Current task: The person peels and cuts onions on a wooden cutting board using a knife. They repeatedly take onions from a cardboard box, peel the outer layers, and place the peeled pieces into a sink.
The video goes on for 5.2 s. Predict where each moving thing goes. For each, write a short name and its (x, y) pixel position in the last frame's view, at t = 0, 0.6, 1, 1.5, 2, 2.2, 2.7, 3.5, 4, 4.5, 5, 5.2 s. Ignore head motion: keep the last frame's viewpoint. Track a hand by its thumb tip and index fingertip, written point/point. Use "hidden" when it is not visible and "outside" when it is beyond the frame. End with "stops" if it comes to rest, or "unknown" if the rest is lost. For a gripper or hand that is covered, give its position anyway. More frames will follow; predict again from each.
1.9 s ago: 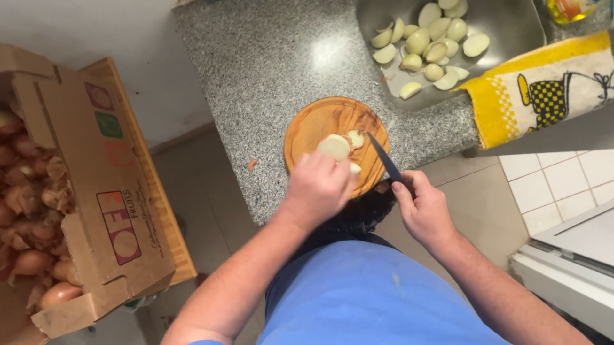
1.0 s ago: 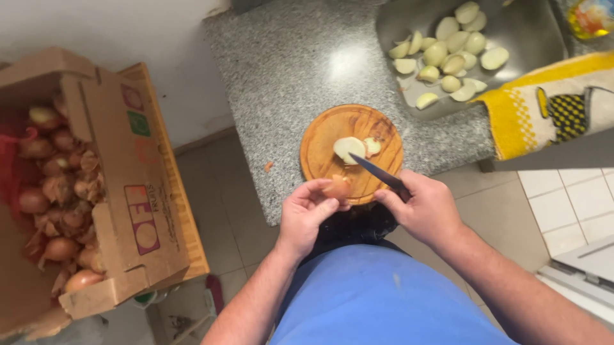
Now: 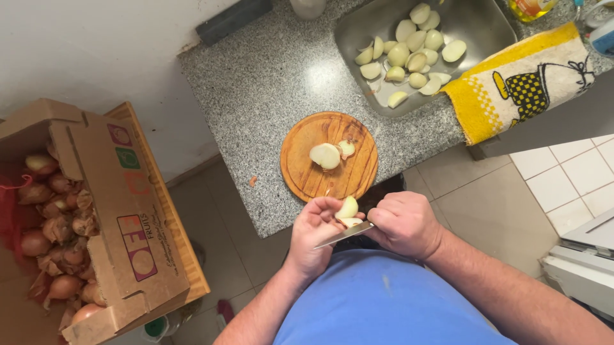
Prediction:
kitchen knife: (349, 233) (364, 211) (375, 173) (360, 203) (355, 217) (361, 219) (372, 197) (361, 221) (351, 207) (358, 216) (349, 246) (348, 260)
onion wedge: (347, 208) (379, 104) hidden hidden hidden hidden hidden hidden hidden hidden hidden hidden
large onion half: (325, 155) (325, 155) (327, 162) (339, 216) (342, 234) (345, 236) (344, 215) (338, 209) (338, 219) (348, 231) (356, 232) (346, 218)
left hand: (348, 220)/(339, 204) (325, 133)/(321, 111) (331, 174)/(332, 145) (352, 234)/(353, 208) (354, 249)/(355, 228) (358, 250)/(356, 227) (352, 228)/(345, 202) (347, 221)/(341, 198) (352, 233)/(348, 202) (360, 241)/(351, 223) (354, 227)/(365, 220) (344, 209)/(352, 212)
right hand: (358, 222)/(379, 227) (369, 231)/(384, 218) (370, 192)/(381, 187) (355, 223)/(360, 209) (360, 227)/(374, 232) (365, 228)/(381, 237) (363, 230)/(374, 213) (356, 227)/(370, 226) (350, 222)/(368, 221) (364, 228)/(383, 238) (355, 247)/(378, 239) (356, 253)/(383, 246)

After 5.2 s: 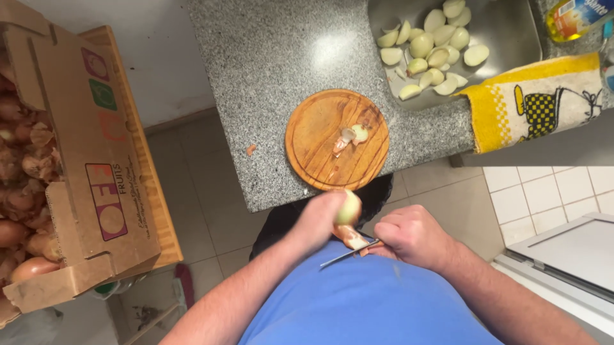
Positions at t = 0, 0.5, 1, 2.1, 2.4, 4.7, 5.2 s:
kitchen knife: (353, 253) (376, 221) (373, 200) (372, 243) (372, 208) hidden hidden
large onion half: (347, 208) (319, 178) (357, 205) (343, 191) (415, 92) hidden hidden
left hand: (348, 199)/(354, 202) (312, 163)/(336, 169) (349, 186)/(367, 195) (339, 170)/(358, 187) (380, 70)/(383, 94) (56, 168)/(50, 153) (66, 88)/(42, 52)
right hand: (364, 248)/(391, 244) (385, 228)/(396, 234) (364, 224)/(380, 202) (380, 236)/(389, 233) (366, 222)/(377, 219) unknown

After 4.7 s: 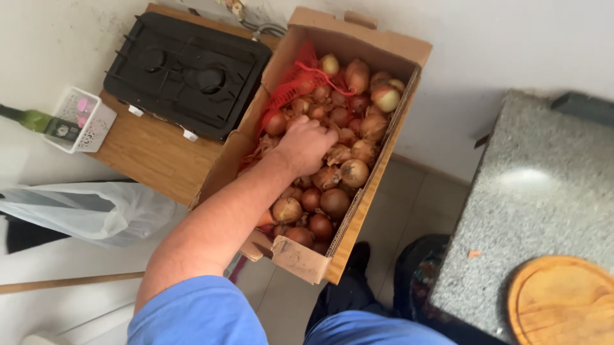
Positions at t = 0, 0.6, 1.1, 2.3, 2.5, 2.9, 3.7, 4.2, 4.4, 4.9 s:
kitchen knife: hidden hidden hidden outside outside (605, 341) (583, 323) outside outside (576, 334)
small onion: hidden hidden (417, 145) (549, 264) (554, 280) (572, 307) (581, 313) (582, 324) (573, 325) (553, 319)
round brown onion: (386, 97) (390, 98) (417, 119) (597, 264) (576, 230) (588, 248) stops
left hand: (324, 152)/(330, 139) (384, 109)/(394, 80) (431, 162)/(430, 108) (552, 262)/(561, 255) (562, 291)/(557, 269) (576, 316)/(559, 306) (581, 326)/(571, 313) (589, 330)/(563, 317) (577, 325)/(552, 321) (556, 320)/(535, 319)

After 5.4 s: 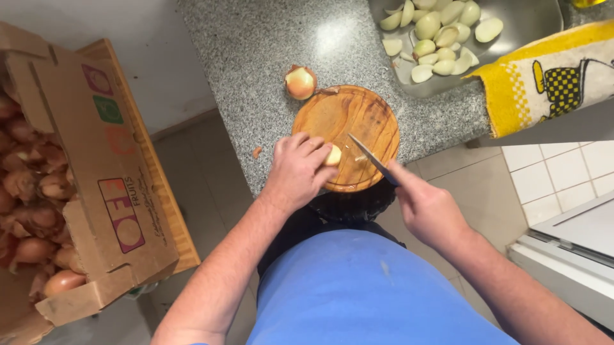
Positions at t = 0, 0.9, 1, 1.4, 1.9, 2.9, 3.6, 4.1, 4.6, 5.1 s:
kitchen knife: (375, 161) (346, 162) (346, 160) (342, 158) (353, 162) (372, 145) (376, 151) (360, 130) (361, 128) (364, 128)
small onion: (331, 155) (337, 160) (334, 157) (334, 155) (333, 155) (359, 171) (359, 179) (342, 158) (342, 149) (354, 153)
left hand: (335, 170)/(331, 147) (338, 178)/(337, 145) (338, 171)/(334, 150) (334, 168)/(332, 156) (331, 162)/(325, 161) (343, 189)/(341, 181) (344, 179)/(349, 178) (331, 165)/(329, 164) (328, 153)/(328, 153) (345, 171)/(347, 172)
right hand: (400, 193)/(389, 162) (381, 178)/(354, 163) (379, 179)/(353, 162) (369, 180)/(351, 161) (365, 183)/(359, 160) (374, 177)/(363, 171) (374, 184)/(367, 169) (356, 165)/(353, 151) (350, 156)/(350, 145) (360, 158)/(360, 149)

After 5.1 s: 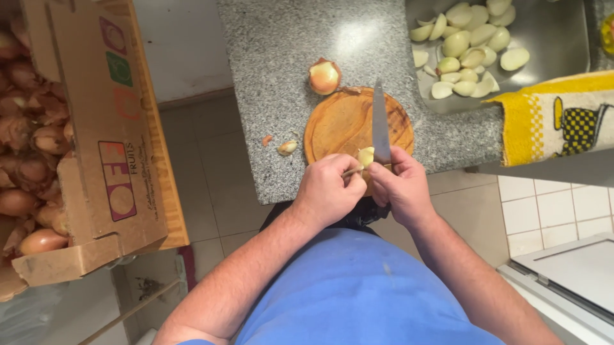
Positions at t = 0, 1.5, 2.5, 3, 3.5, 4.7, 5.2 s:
kitchen knife: (381, 134) (424, 171) (419, 172) (430, 172) (507, 96) (403, 168) (518, 91)
small onion: (366, 157) (398, 196) (398, 200) (401, 189) hidden hidden hidden
small onion piece: (287, 148) (287, 148) (287, 148) (287, 148) (287, 148) (380, 192) hidden
left hand: (356, 174)/(357, 175) (402, 218)/(398, 219) (401, 210)/(397, 206) (397, 228)/(391, 228) (323, 184)/(327, 190) (363, 190)/(375, 179) (340, 159)/(357, 150)
right hand: (371, 163)/(372, 155) (407, 199)/(402, 184) (405, 202)/(396, 194) (416, 186)/(403, 180) (476, 104)/(470, 119) (383, 200)/(385, 192) (490, 107)/(480, 122)

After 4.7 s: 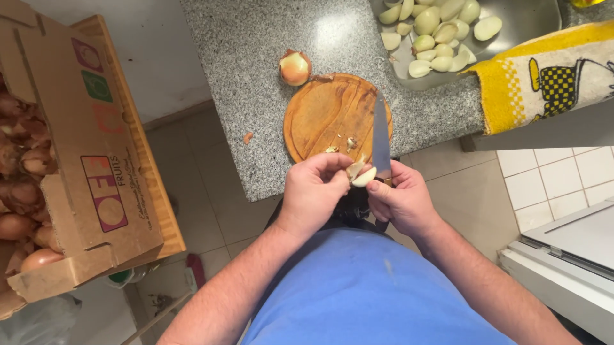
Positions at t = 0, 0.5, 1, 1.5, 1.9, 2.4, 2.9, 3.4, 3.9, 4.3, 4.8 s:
kitchen knife: (382, 149) (481, 55) (382, 153) (344, 149) (335, 139) (336, 148) (350, 148) (330, 143) (345, 139) (343, 158) (334, 151)
round brown onion: (295, 68) (295, 68) (313, 108) (329, 150) (328, 149) (328, 162) (315, 150) (318, 152) (318, 151) (321, 149) (322, 148)
left hand: (344, 174)/(354, 162) (319, 147)/(334, 137) (312, 123)/(306, 99) (328, 164)/(315, 129) (329, 165)/(313, 130) (345, 177)/(327, 140) (329, 163)/(308, 135) (330, 163)/(306, 133) (326, 167)/(308, 135) (315, 171)/(331, 133) (320, 173)/(324, 134)
right hand: (366, 183)/(368, 174) (456, 75)/(450, 92) (396, 182)/(392, 148) (363, 181)/(350, 153) (358, 181)/(345, 150) (361, 187)/(348, 158) (370, 188)/(360, 157) (351, 176)/(339, 152) (369, 175)/(353, 148) (387, 179)/(354, 160) (367, 172)/(342, 154)

